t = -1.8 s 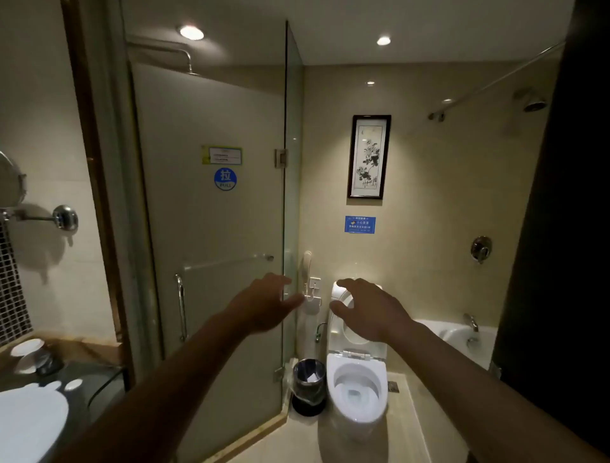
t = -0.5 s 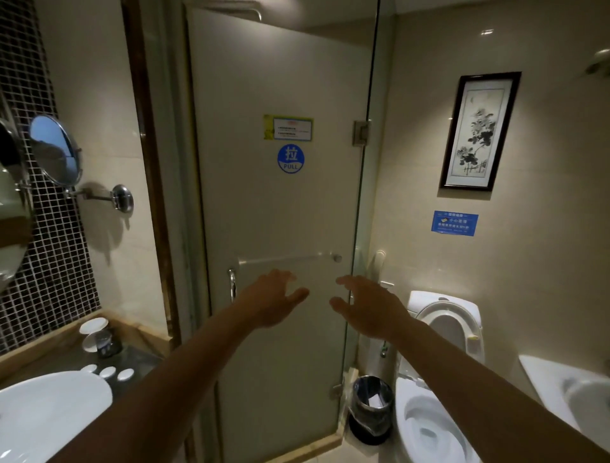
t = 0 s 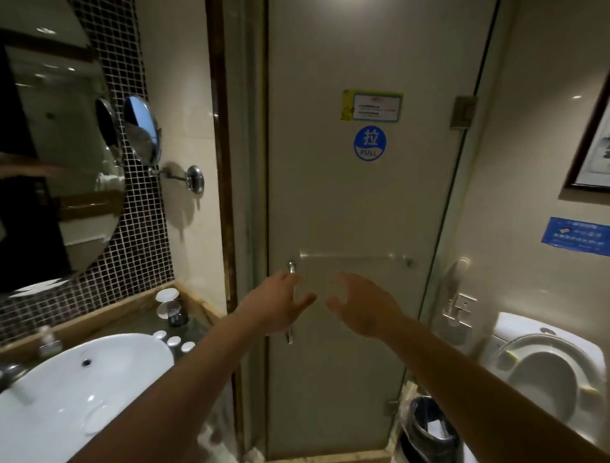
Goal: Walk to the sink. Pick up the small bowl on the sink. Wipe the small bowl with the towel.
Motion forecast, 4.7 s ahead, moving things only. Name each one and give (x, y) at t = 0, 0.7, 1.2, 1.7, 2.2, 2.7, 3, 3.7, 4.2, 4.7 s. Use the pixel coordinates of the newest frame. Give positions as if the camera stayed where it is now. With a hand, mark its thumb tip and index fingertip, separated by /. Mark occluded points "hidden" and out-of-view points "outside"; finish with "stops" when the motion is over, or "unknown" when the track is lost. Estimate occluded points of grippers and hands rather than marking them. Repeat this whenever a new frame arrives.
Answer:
small white shell-shaped bowl: (97, 417) (97, 417) (97, 417) (97, 417) (97, 417) (97, 417) (99, 415) (51, 385) outside outside
left hand: (317, 291)/(306, 276) (201, 264)/(192, 258) (140, 252)/(132, 247) (88, 264)/(79, 261) (63, 325)/(58, 326) (79, 407)/(78, 409) (81, 420)/(82, 424) (43, 394)/(38, 395) outside outside
right hand: (325, 295)/(331, 275) (210, 267)/(213, 252) (151, 253)/(156, 243) (96, 269)/(99, 261) (78, 337)/(77, 339) (94, 397)/(90, 402) (98, 401)/(98, 407) (66, 378)/(62, 375) outside outside

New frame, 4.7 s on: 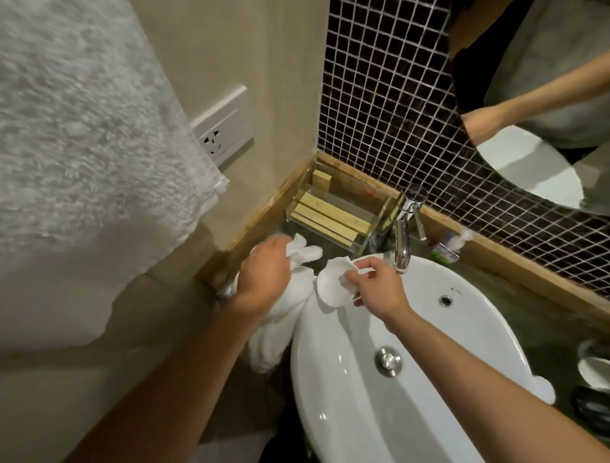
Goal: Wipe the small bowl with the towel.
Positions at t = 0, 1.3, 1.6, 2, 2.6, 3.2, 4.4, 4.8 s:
small white shell-shaped bowl: (336, 283) (366, 282) (368, 286) (367, 289) (360, 300) (359, 311) (371, 309) (372, 306)
left hand: (288, 254)/(287, 236) (354, 284)/(356, 273) (360, 299)/(359, 292) (357, 279)/(362, 269) (339, 276)/(339, 265) (351, 266)/(344, 262) (373, 282)/(368, 279) (368, 275)/(362, 273)
right hand: (346, 271)/(352, 266) (365, 283)/(369, 266) (369, 286)/(372, 270) (371, 284)/(373, 270) (375, 293)/(374, 279) (374, 302)/(371, 290) (378, 301)/(369, 292) (379, 309)/(373, 289)

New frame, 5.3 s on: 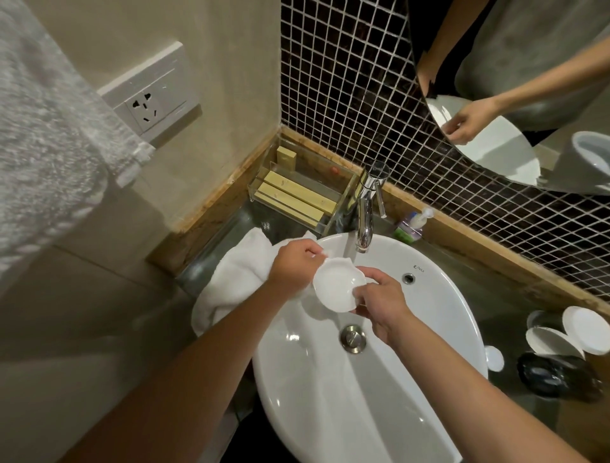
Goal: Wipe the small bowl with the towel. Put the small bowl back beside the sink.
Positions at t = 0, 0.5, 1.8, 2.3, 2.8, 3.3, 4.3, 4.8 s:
small white shell-shaped bowl: (338, 284) (333, 286) (345, 263) (330, 267) (308, 260) (310, 253) (501, 294) (495, 296)
white hand towel: (236, 279) (236, 281) (243, 282) (238, 273) (229, 279) (241, 250) stops
left hand: (323, 252)/(322, 254) (323, 253)/(321, 255) (330, 265)/(328, 266) (297, 231)/(297, 230) (263, 236)/(263, 231) (296, 227)/(298, 226) (495, 278)/(485, 265) (492, 283)/(482, 279)
right hand: (356, 298)/(350, 272) (339, 295)/(331, 272) (338, 291)/(334, 288) (334, 288)/(329, 281) (321, 278)/(317, 268) (330, 258)/(326, 247) (522, 307)/(526, 299) (503, 301)/(507, 299)

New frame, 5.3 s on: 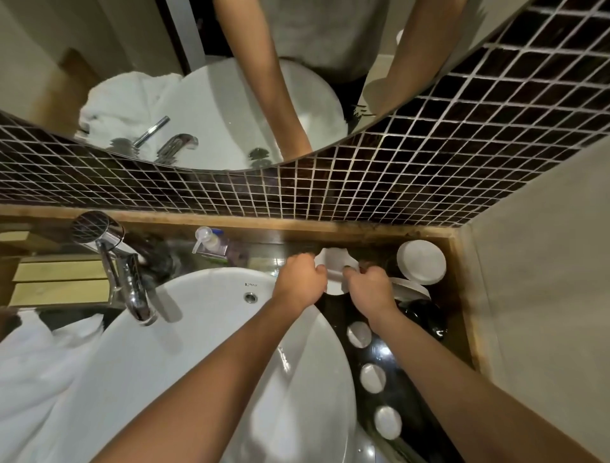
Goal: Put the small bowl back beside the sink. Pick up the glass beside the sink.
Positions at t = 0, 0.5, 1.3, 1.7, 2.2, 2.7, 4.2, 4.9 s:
small white-bottomed glass: (373, 378) (373, 378) (373, 378) (374, 378) (372, 376) (362, 364) (335, 268) (338, 265)
left hand: (319, 261)/(312, 253) (321, 259)/(314, 252) (344, 302)/(347, 287) (364, 351)/(371, 327) (362, 336)/(373, 317) (329, 284)/(341, 263) (323, 275)/(327, 261) (359, 357)/(358, 335)
right hand: (345, 265)/(351, 266) (345, 266)/(351, 263) (357, 301)/(350, 286) (379, 383)/(381, 361) (371, 386)/(375, 361) (361, 374)/(362, 345) (336, 281)/(340, 259) (365, 394)/(375, 370)

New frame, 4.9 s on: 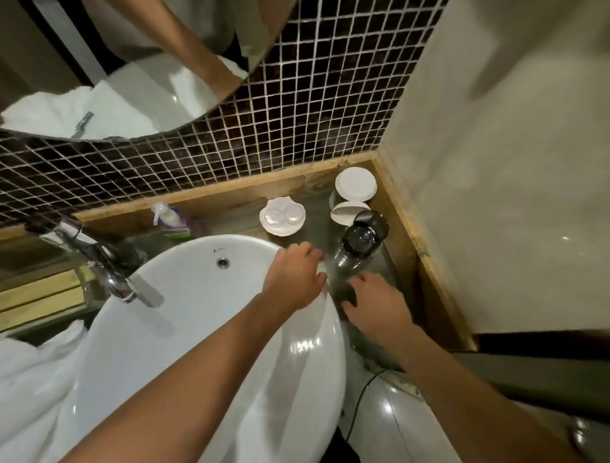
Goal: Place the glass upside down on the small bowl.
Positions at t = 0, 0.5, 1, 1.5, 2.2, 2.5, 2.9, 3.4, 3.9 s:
small white-bottomed glass: (362, 315) (359, 311) (316, 243) (282, 214) (285, 214) (285, 214) (274, 212) (280, 211) (282, 212)
left hand: (326, 268)/(321, 254) (334, 281)/(330, 268) (302, 237)/(300, 226) (271, 216)/(269, 206) (273, 222)/(271, 209) (273, 223)/(271, 210) (266, 221)/(267, 215) (269, 223)/(273, 209) (270, 231)/(269, 204)
right hand: (341, 300)/(344, 281) (357, 318)/(357, 298) (322, 249)/(318, 232) (286, 220)/(283, 207) (286, 221)/(283, 201) (286, 221)/(282, 202) (275, 222)/(270, 203) (285, 218)/(278, 200) (291, 218)/(288, 205)

